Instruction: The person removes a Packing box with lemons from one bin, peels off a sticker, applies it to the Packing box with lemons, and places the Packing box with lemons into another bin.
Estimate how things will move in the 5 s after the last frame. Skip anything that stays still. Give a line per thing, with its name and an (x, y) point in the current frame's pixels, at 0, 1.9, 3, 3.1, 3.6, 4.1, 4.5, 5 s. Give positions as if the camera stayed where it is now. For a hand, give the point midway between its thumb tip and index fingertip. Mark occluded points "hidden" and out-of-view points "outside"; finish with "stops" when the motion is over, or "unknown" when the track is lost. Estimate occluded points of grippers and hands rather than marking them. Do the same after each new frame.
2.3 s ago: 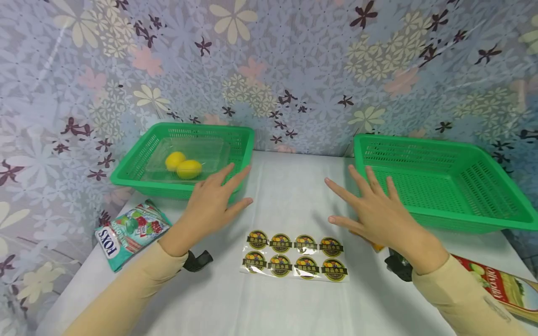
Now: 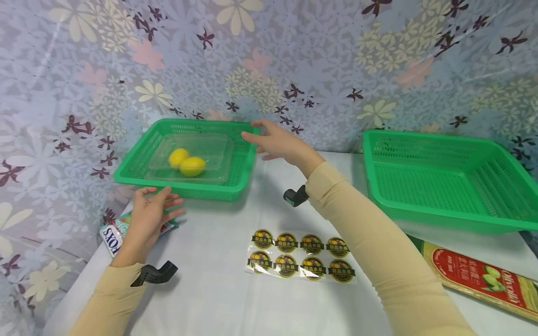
clear plastic box with two lemons: (191, 158) (193, 161) (187, 161) (186, 161) (183, 156) (189, 152) (203, 150) (226, 150)
left hand: (172, 186) (180, 185) stops
right hand: (254, 130) (234, 137) (231, 144) (231, 143) (228, 140) (238, 133) (249, 131) (273, 129)

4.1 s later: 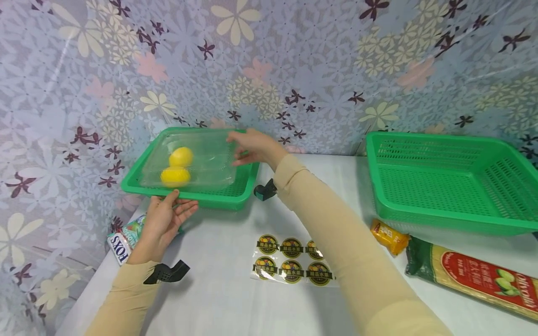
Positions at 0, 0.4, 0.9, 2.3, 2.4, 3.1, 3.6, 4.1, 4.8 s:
clear plastic box with two lemons: (191, 159) (205, 156) (227, 155) (291, 160) (296, 160) (312, 168) (304, 177) (297, 181) (298, 182)
right hand: (239, 138) (250, 136) (273, 134) (334, 144) (339, 144) (353, 147) (343, 154) (336, 162) (342, 163)

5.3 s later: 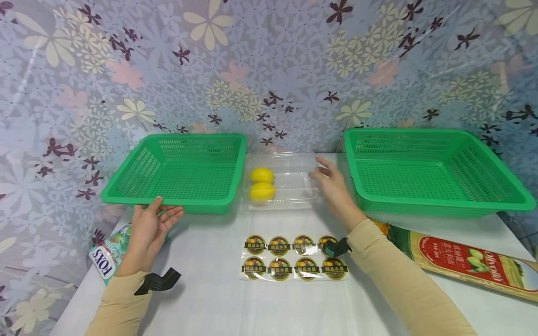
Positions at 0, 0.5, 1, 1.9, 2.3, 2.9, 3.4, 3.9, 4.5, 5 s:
left hand: (166, 197) (166, 197) (168, 198) (247, 240) (251, 243) (254, 248) stops
right hand: (320, 165) (327, 165) (329, 163) (278, 238) (275, 247) stops

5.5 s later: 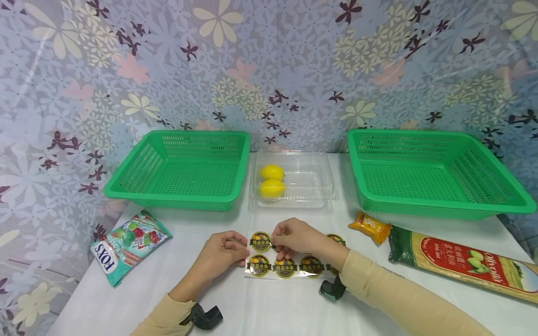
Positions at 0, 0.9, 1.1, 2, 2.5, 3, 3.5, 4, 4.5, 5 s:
round black and gold sticker: (261, 242) (261, 239) (261, 239) (272, 225) (284, 212) (292, 193) (297, 174) (297, 166) (292, 167) (291, 168)
left hand: (256, 248) (255, 249) (255, 249) (258, 235) (283, 208) (291, 192) (295, 176) (295, 168) (288, 169) (288, 171)
right hand: (278, 243) (278, 240) (279, 240) (293, 226) (303, 212) (312, 193) (315, 174) (316, 167) (310, 169) (309, 171)

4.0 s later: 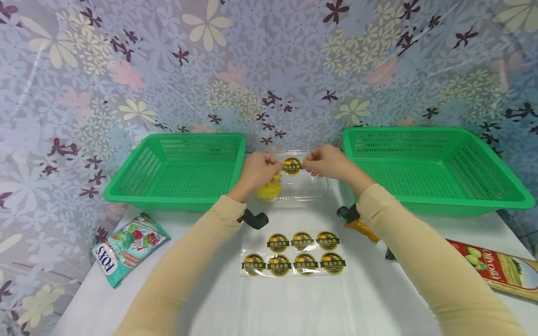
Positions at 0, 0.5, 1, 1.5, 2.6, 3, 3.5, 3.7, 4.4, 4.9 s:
left hand: (289, 169) (283, 169) (283, 171) (284, 172) (284, 175) (281, 180) (270, 178) (269, 194) (259, 201) (260, 193)
right hand: (310, 167) (305, 169) (304, 171) (305, 172) (302, 175) (302, 177) (315, 174) (328, 176) (394, 193) (427, 205)

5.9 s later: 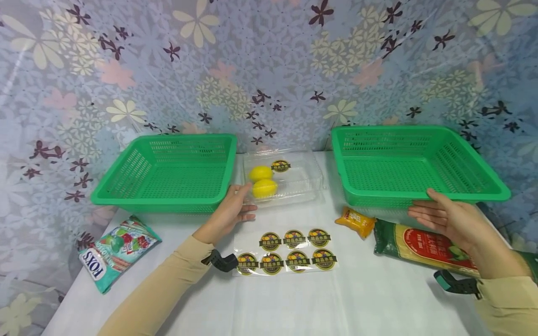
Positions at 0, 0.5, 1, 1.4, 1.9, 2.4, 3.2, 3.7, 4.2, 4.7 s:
clear plastic box with two lemons: (282, 177) (283, 177) (286, 172) (289, 166) (294, 149) (315, 144) (352, 142) (383, 144) (400, 151) (403, 158)
round black and gold sticker: (281, 166) (281, 166) (284, 161) (288, 155) (293, 136) (314, 131) (350, 130) (380, 132) (400, 138) (405, 146)
left hand: (257, 187) (258, 188) (261, 186) (263, 179) (261, 161) (277, 150) (314, 140) (342, 141) (360, 143) (370, 147)

